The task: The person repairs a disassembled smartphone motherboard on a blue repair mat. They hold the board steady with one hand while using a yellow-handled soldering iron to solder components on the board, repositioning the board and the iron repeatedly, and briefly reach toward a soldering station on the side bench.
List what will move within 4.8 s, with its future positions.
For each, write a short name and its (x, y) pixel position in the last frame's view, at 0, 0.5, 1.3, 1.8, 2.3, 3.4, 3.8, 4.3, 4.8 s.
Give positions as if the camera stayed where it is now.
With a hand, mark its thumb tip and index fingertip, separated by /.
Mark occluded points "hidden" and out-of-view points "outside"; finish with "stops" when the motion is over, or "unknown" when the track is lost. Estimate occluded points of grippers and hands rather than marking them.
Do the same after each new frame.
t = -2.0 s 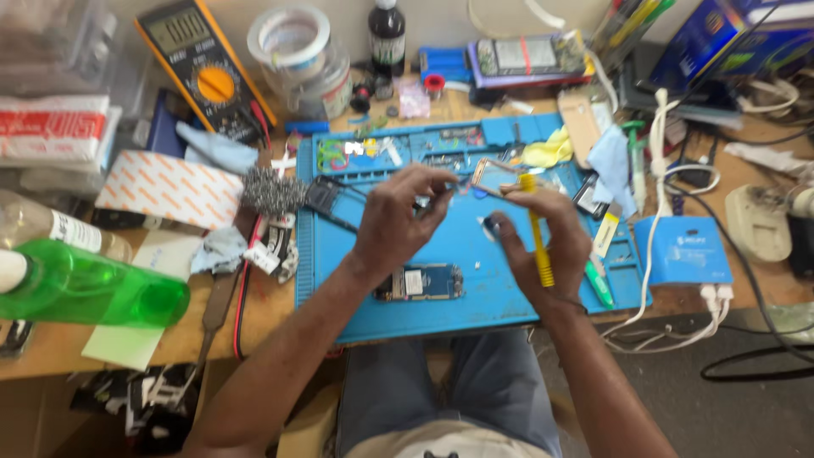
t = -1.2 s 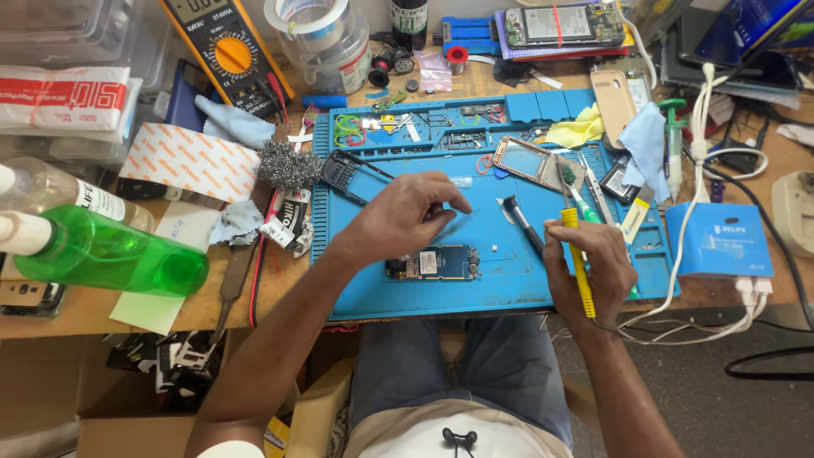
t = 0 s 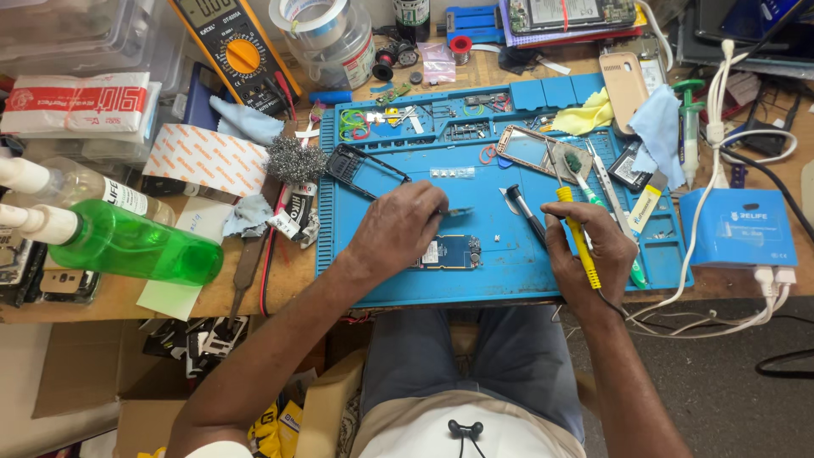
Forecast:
yellow-handled soldering iron: (575, 229) (570, 231) (505, 261) (491, 249) (491, 250) (525, 250) (535, 267) (536, 266) (542, 266)
metal strip wound with solder wire: (455, 212) (443, 195) (420, 185) (423, 173) stops
left hand: (439, 218)/(440, 209) (426, 199)/(424, 198) (407, 220)/(434, 197) (405, 211)/(431, 192) (407, 210)/(432, 192) (402, 209)/(427, 189) (410, 223)/(430, 208) (432, 248)/(457, 225) (434, 248)/(460, 220)
right hand: (547, 218)/(552, 205) (543, 219)/(548, 206) (487, 252)/(489, 234) (475, 241)/(475, 221) (475, 243)/(474, 223) (504, 238)/(506, 224) (515, 250)/(515, 241) (515, 250)/(515, 238) (521, 248)/(520, 236)

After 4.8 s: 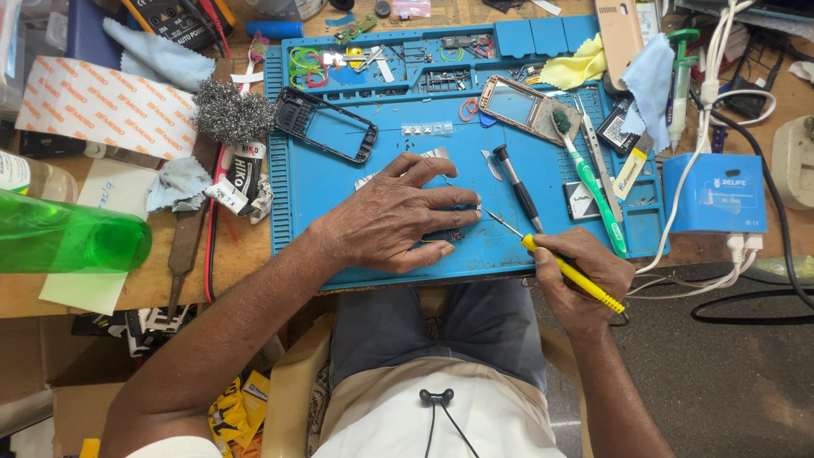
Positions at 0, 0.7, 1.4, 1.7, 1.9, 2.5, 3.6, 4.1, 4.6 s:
yellow-handled soldering iron: (566, 268) (562, 269) (560, 269) (560, 269) (561, 268) (553, 254) (517, 234) (515, 234) (559, 258)
left hand: (446, 250)/(473, 215) (447, 250)/(473, 215) (446, 248)/(471, 216) (445, 247)/(473, 215) (445, 247)/(473, 214) (419, 179)/(436, 160) (413, 181)/(434, 159) (412, 179)/(433, 158) (420, 213)/(446, 197)
right hand: (541, 247)/(541, 234) (538, 246)/(538, 234) (536, 247)/(537, 238) (536, 247)/(535, 237) (536, 245)/(536, 234) (528, 231)/(535, 216) (492, 217)/(496, 201) (490, 216)/(493, 200) (535, 235)/(537, 224)

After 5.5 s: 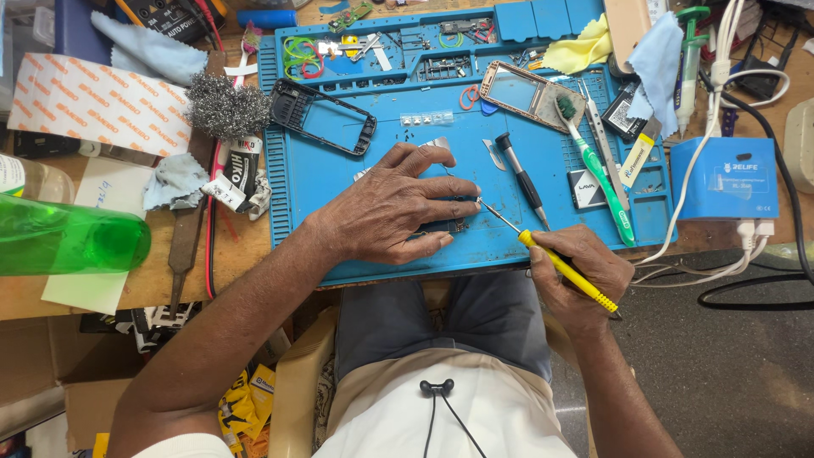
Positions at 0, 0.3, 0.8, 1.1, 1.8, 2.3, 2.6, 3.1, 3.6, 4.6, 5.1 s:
yellow-handled soldering iron: (561, 266) (562, 265) (561, 266) (557, 268) (556, 267) (558, 266) (561, 267) (564, 268) (682, 236) (676, 200) (726, 346)
metal tweezers: (605, 145) (605, 145) (605, 145) (605, 145) (605, 145) (605, 145) (605, 145) (605, 145) (605, 145) (605, 145) (644, 277)
left hand: (446, 242)/(474, 208) (447, 240)/(475, 208) (446, 241)/(474, 209) (444, 244)/(471, 213) (444, 245)/(472, 213) (446, 243)/(473, 211) (445, 245)/(473, 213) (446, 248)/(472, 216) (433, 172)/(428, 167) (281, 214)/(270, 205) (512, 337)/(521, 281)
right hand: (534, 243)/(538, 233) (537, 243)/(540, 231) (535, 245)/(538, 233) (531, 247)/(535, 236) (531, 246)/(536, 235) (532, 245)/(536, 234) (533, 245)/(536, 234) (542, 246)/(544, 234) (647, 209)/(669, 190) (646, 217)/(663, 182) (646, 304)/(683, 295)

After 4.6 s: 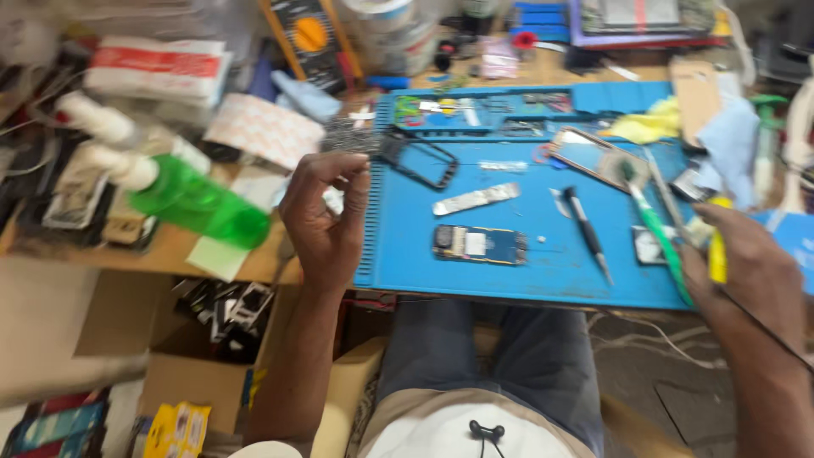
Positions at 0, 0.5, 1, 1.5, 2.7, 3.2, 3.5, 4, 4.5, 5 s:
yellow-handled soldering iron: (717, 235) (755, 367) (517, 247) (590, 234) (566, 221) (560, 226) (555, 227) (551, 222) (554, 223) (607, 261)
blue phone motherboard: (480, 244) (480, 244) (476, 247) (456, 219) stops
metal tweezers: (666, 197) (688, 315) (327, 263) (441, 254) (494, 237) stops
tiny silver connector: (542, 239) (542, 239) (542, 239) (542, 239) (542, 239) (527, 236) stops
left hand: (366, 174)/(361, 165) (532, 316)/(548, 274) (334, 291)/(354, 259) (431, 270)/(447, 240) (463, 245)/(507, 232) (458, 245)/(509, 236) (459, 247)/(509, 238) (462, 248)/(506, 233) (459, 254)/(495, 226) (461, 255)/(493, 228)
right hand: (688, 251)/(703, 217) (675, 322)/(710, 311) (498, 278)/(494, 217) (555, 246)/(560, 198) (544, 238)/(541, 187) (538, 241)/(536, 191) (535, 244)/(530, 195) (536, 242)/(523, 191) (536, 244)/(526, 195) (585, 240)/(587, 217)

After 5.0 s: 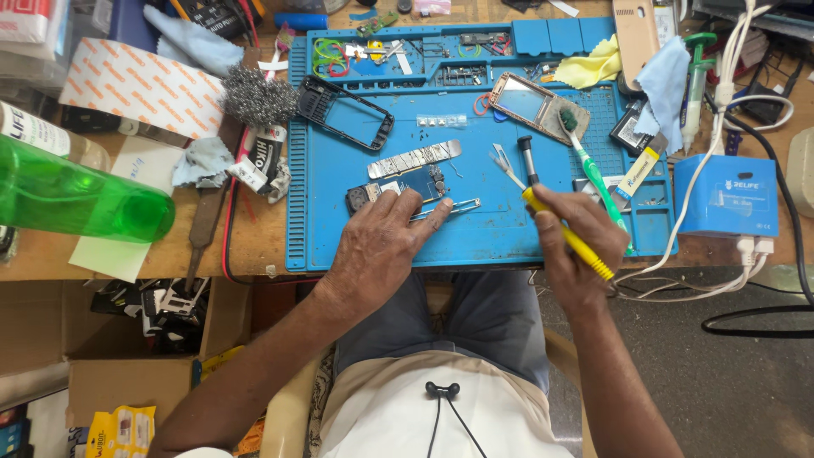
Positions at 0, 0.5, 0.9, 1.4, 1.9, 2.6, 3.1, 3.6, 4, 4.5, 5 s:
yellow-handled soldering iron: (562, 229) (521, 236) (518, 234) (520, 238) (545, 263) (545, 262) (546, 261) (546, 265) stops
right hand: (540, 208)/(542, 184) (499, 222)/(504, 203) (496, 219)/(501, 200) (497, 221)/(502, 203) (525, 244)/(527, 230) (523, 243)/(526, 231) (526, 242)/(527, 230) (524, 244)/(527, 234) stops

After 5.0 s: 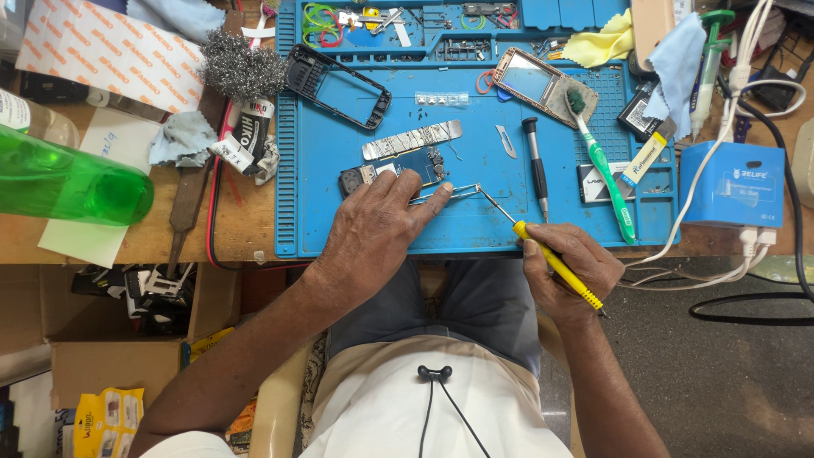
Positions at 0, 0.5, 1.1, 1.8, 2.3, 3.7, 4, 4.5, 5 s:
yellow-handled soldering iron: (552, 260) (552, 257) (554, 256) (565, 257) (537, 230) (565, 252) (565, 251) (565, 251) (581, 249)
right hand: (530, 238)/(533, 227) (529, 236)/(534, 227) (532, 235)/(536, 225) (543, 232)/(545, 222) (512, 206)/(517, 190) (542, 230)/(546, 217) (543, 230)/(544, 215) (541, 230)/(545, 215) (555, 229)/(559, 215)

